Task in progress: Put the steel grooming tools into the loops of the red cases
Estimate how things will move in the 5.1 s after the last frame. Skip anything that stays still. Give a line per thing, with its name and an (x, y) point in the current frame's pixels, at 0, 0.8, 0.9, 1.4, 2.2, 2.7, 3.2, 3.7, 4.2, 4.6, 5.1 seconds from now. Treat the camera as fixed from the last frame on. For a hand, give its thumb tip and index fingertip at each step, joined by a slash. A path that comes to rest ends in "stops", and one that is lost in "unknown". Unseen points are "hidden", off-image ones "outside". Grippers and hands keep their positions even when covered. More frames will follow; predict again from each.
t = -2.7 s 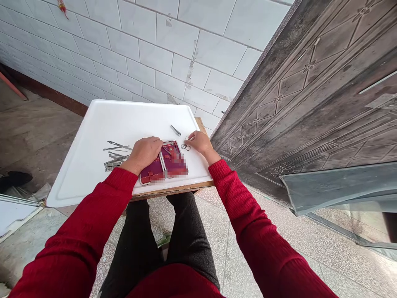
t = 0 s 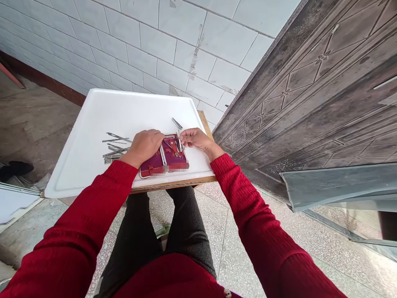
small steel scissors: (179, 142) (197, 134) (196, 134) (193, 133) hidden hidden hidden hidden (186, 136) stops
steel nail clipper: (177, 123) (177, 123) (177, 123) (177, 123) (174, 122) (175, 122) (173, 130) (168, 138) (168, 141) (170, 155) (162, 151)
left hand: (161, 138)/(160, 143) (161, 138)/(161, 143) (161, 138)/(161, 143) (160, 138)/(160, 143) (160, 139)/(160, 144) (161, 139)/(160, 144) (160, 134)/(163, 125) (169, 136)/(168, 135) (169, 137)/(168, 137) (158, 131)/(162, 134) (155, 133)/(159, 136)
right hand: (175, 140)/(180, 141) (196, 130)/(197, 133) (198, 134)/(197, 135) (200, 135)/(197, 135) (179, 125)/(178, 127) (178, 125)/(178, 123) (173, 128)/(177, 128) (165, 142)/(173, 142) (176, 146)/(178, 144) (178, 159)/(179, 156) (166, 154)/(171, 153)

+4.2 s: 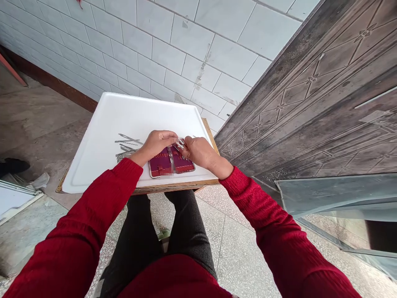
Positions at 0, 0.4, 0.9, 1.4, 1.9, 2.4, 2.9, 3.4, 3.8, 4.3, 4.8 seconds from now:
small steel scissors: (195, 137) (195, 137) (195, 137) (195, 137) (195, 137) (202, 139) (201, 140) (199, 140) (197, 154) (186, 168) (185, 167)
steel nail clipper: (180, 143) (181, 156) (174, 152) stops
left hand: (181, 140)/(178, 140) (169, 134)/(171, 137) (166, 135)/(168, 139) (165, 136)/(166, 142) (164, 136)/(164, 142) (164, 136)/(164, 142) (165, 137)/(164, 143) stops
right hand: (184, 148)/(186, 147) (186, 161)/(186, 159) (174, 156)/(178, 155) (174, 159)/(176, 155) (203, 144)/(202, 143) (205, 144)/(207, 143) (205, 145)/(207, 148) (205, 145)/(206, 148) (200, 160)/(203, 163) (191, 176)/(196, 178) (189, 175)/(193, 178)

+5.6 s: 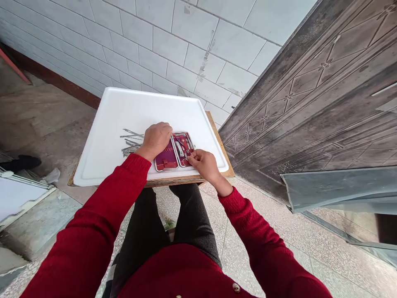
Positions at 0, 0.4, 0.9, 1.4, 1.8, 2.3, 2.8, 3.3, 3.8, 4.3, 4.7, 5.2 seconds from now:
left hand: (170, 131)/(170, 138) (161, 148)/(164, 149) (159, 177)/(165, 169) (159, 179)/(164, 170) (159, 180)/(164, 171) (140, 173)/(145, 165) (144, 168)/(149, 163) (160, 174)/(159, 167) stops
right hand: (188, 158)/(191, 163) (188, 161)/(191, 166) (185, 163)/(187, 168) (148, 155)/(147, 158) (140, 149)/(138, 150) (143, 145)/(143, 150) (146, 142)/(145, 147) (147, 139)/(143, 142) (141, 146)/(142, 151) (143, 141)/(145, 144) (147, 138)/(146, 143) (139, 141)/(140, 144)

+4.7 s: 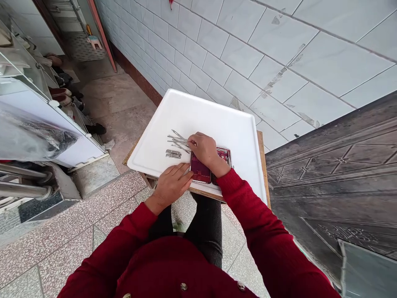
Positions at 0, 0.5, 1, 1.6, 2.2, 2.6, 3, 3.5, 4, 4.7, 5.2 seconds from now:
slim steel manicure pick: (181, 147) (181, 147) (176, 144) (183, 139) (195, 143) (196, 144) (195, 145) (196, 147) (195, 147) (196, 146) (199, 144)
right hand: (191, 142)/(188, 146) (183, 142)/(182, 144) (182, 143)/(180, 144) (187, 143)/(179, 132) (196, 149)/(192, 137) (198, 149)/(193, 138) (198, 147)/(193, 140) (200, 144)/(193, 143) (197, 147)/(193, 145) (195, 144)/(195, 141) (198, 141)/(198, 138)

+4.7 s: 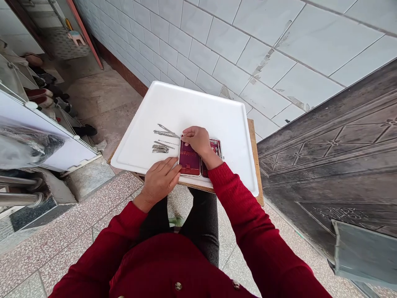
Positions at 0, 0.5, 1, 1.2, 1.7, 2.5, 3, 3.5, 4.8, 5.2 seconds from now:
right hand: (183, 138)/(182, 135) (185, 134)/(185, 131) (184, 134)/(185, 132) (183, 134)/(185, 132) (183, 135)/(184, 134) (186, 141)/(182, 141) (183, 140)/(179, 142) (176, 139)/(173, 143) (171, 134)/(171, 138) (171, 135)/(171, 138)

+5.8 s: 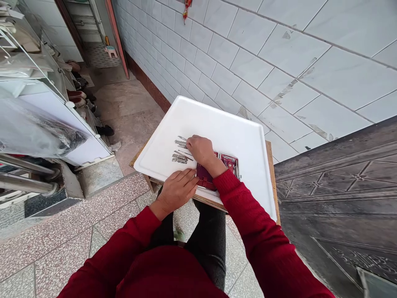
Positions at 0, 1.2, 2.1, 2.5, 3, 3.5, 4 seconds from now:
thin steel manicure stick: (184, 138) (196, 141) (203, 151) (203, 153) (202, 156) stops
right hand: (188, 143)/(189, 147) (195, 145)/(195, 134) (205, 153)/(201, 142) (204, 154)/(202, 145) (206, 151)/(200, 150) stops

